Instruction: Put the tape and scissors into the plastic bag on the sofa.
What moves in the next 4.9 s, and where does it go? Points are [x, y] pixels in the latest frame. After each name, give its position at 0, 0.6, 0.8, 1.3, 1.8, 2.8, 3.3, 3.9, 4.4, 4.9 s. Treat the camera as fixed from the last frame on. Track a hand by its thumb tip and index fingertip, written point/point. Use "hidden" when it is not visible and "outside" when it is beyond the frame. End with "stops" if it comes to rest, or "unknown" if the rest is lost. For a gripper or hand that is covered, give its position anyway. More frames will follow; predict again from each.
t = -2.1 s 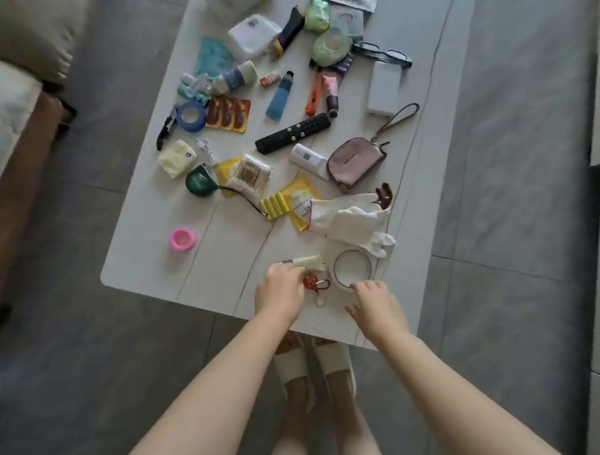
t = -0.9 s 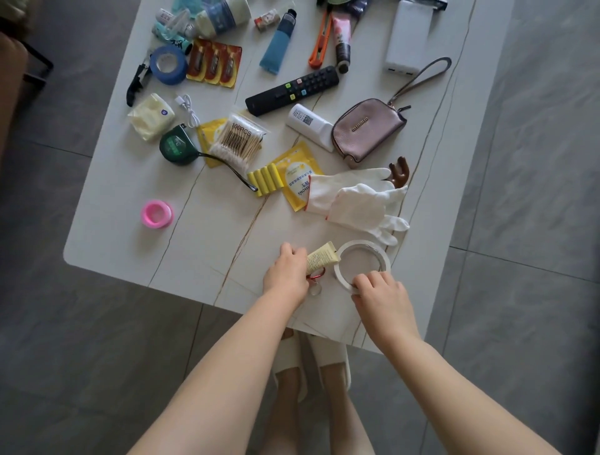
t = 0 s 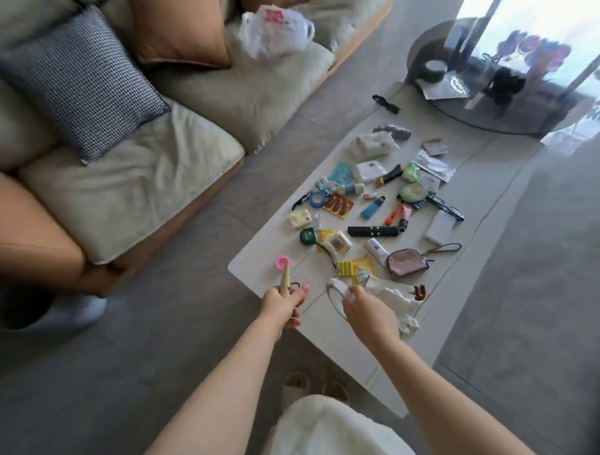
pale yellow cream tube: [285, 280] [149, 241] [106, 225] [93, 171] [118, 119] [200, 33] [237, 22] outside [276, 5] [268, 20]
red carabiner keychain: [294, 289] [150, 248] [105, 231] [92, 175] [115, 126] [200, 32] [239, 21] outside [287, 1] [276, 18]
white tape roll: [339, 298] [220, 255] [186, 235] [165, 173] [184, 126] [240, 47] [275, 31] [299, 0] outside [288, 11]
left hand: [308, 284]/[297, 291] [162, 256]/[161, 256] [113, 241]/[117, 236] [104, 182]/[94, 176] [118, 118]/[118, 120] [200, 30]/[194, 27] [241, 14]/[237, 11] outside outside [274, 5]/[272, 11]
right hand: [353, 303]/[349, 295] [219, 245]/[225, 242] [187, 224]/[194, 223] [170, 162]/[169, 173] [183, 116]/[185, 119] [239, 35]/[245, 38] [276, 18]/[280, 21] outside outside outside

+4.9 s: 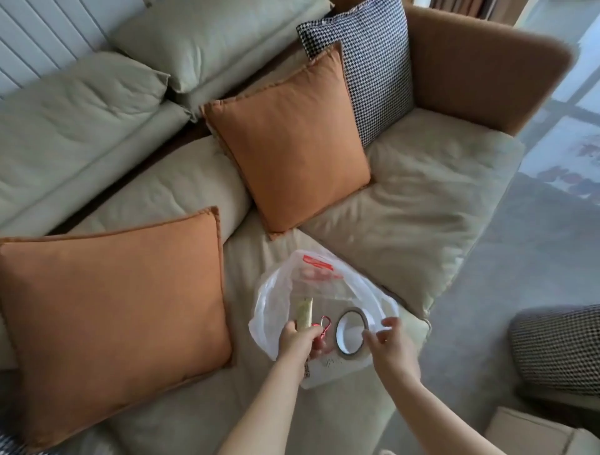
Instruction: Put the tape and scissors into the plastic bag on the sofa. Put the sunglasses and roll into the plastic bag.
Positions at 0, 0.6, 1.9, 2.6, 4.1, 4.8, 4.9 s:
pale yellow cream tube: [304, 314] [303, 297] stops
red carabiner keychain: [322, 328] [311, 308] [297, 308] stops
white tape roll: [352, 333] [328, 314] [339, 311] stops
black sunglasses: outside outside outside outside [533, 420] [313, 316] [303, 315]
gray plastic roll: outside outside outside outside outside [356, 321] [347, 317]
left hand: [321, 331]/[314, 327] [313, 304]/[306, 300] [443, 389]/[436, 383] outside [554, 449]/[525, 437] [315, 330]/[299, 331] [306, 328]/[290, 329]
right hand: [367, 326]/[376, 323] [345, 307]/[344, 310] [473, 408]/[475, 411] outside outside [370, 333]/[377, 334] [357, 326]/[362, 328]

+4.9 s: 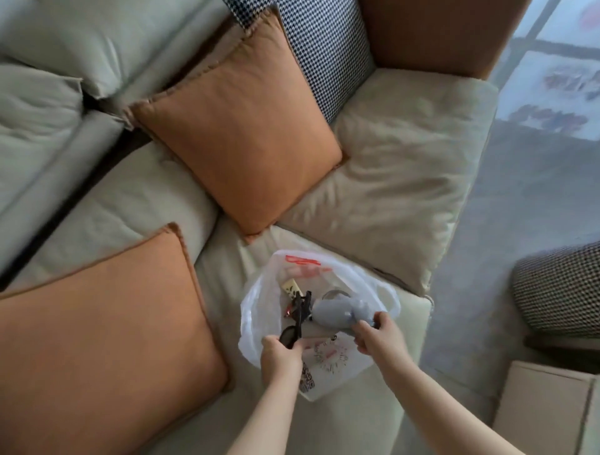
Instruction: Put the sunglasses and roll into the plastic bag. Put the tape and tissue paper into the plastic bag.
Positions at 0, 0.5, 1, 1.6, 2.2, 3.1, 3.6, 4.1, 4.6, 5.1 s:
black sunglasses: [296, 320] [288, 299] stops
gray plastic roll: [343, 313] [341, 299] stops
round green container: outside outside outside outside outside outside outside [575, 283] [344, 269] [297, 315]
flat white tissue packets: outside outside outside outside outside outside outside outside [429, 263] [329, 310]
left hand: [300, 337]/[284, 342] [292, 324]/[282, 312] [428, 326]/[416, 319] outside outside outside outside outside/[587, 241] [379, 282]/[324, 242] [312, 330]/[282, 284]
right hand: [355, 326]/[361, 327] [346, 312]/[353, 289] [470, 338]/[466, 329] outside outside outside outside outside [440, 271]/[452, 272] [344, 304]/[341, 287]

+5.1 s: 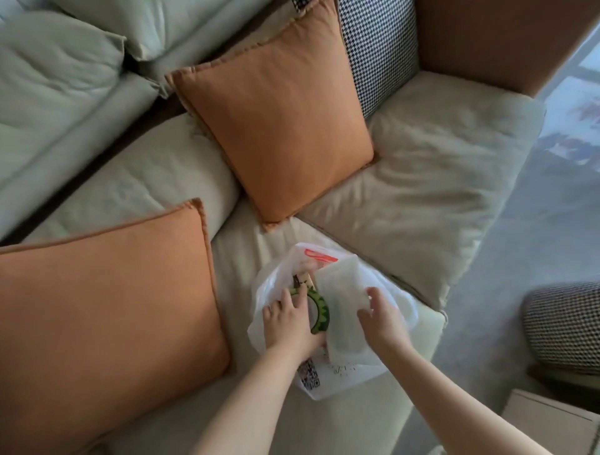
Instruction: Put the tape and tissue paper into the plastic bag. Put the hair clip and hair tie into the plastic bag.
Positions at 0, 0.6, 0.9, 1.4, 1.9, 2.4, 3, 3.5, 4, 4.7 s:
round green container: [308, 311] [296, 313] stops
flat white tissue packets: [347, 311] [341, 326] stops
left hand: [327, 328]/[301, 278] [352, 308]/[345, 294] [454, 336]/[433, 327] outside outside outside outside outside outside unknown
right hand: [364, 307]/[362, 290] [411, 313]/[401, 299] [503, 348]/[493, 341] outside outside outside outside outside outside unknown

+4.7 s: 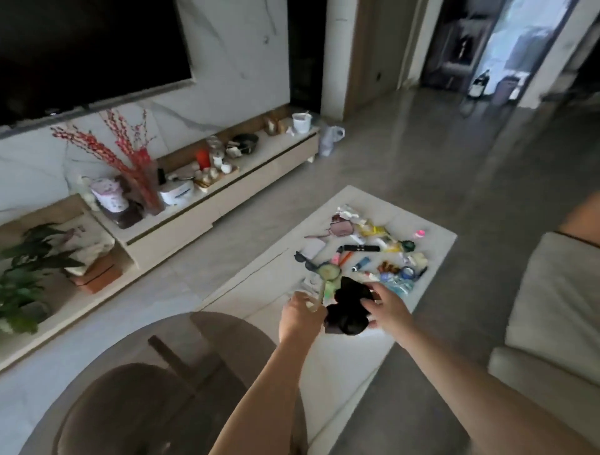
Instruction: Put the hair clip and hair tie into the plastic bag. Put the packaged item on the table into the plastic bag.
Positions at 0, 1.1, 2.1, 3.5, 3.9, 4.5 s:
metal hair claw clip: [314, 300] outside outside outside stops
black scrunchie: [349, 307] outside outside outside outside outside
left hand: [321, 307]/[310, 297] outside outside outside outside [508, 419]/[494, 415]
right hand: [362, 300]/[360, 286] outside outside outside outside [550, 446]/[556, 439]

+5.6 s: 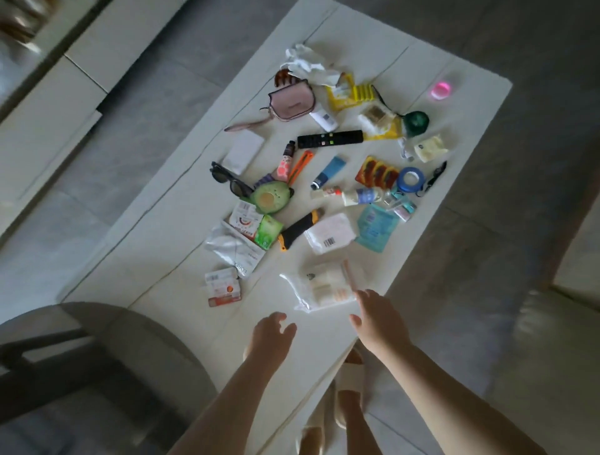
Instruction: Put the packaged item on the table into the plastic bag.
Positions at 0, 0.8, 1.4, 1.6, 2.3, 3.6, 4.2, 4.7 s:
red and white carded package: [223, 286] [223, 286] [235, 288] [237, 289] [273, 280] outside outside outside
clear packet of white rolls: [323, 285] [298, 288] [293, 293] [295, 300] [359, 292] outside outside outside
left hand: [292, 324]/[285, 316] [209, 301]/[199, 276] [236, 287]/[213, 284] [229, 283]/[224, 288] [269, 284]/[261, 275] outside outside outside
right hand: [350, 309]/[354, 287] [308, 296]/[314, 276] [293, 286]/[304, 269] [293, 290]/[305, 277] [349, 288]/[369, 280] outside outside outside

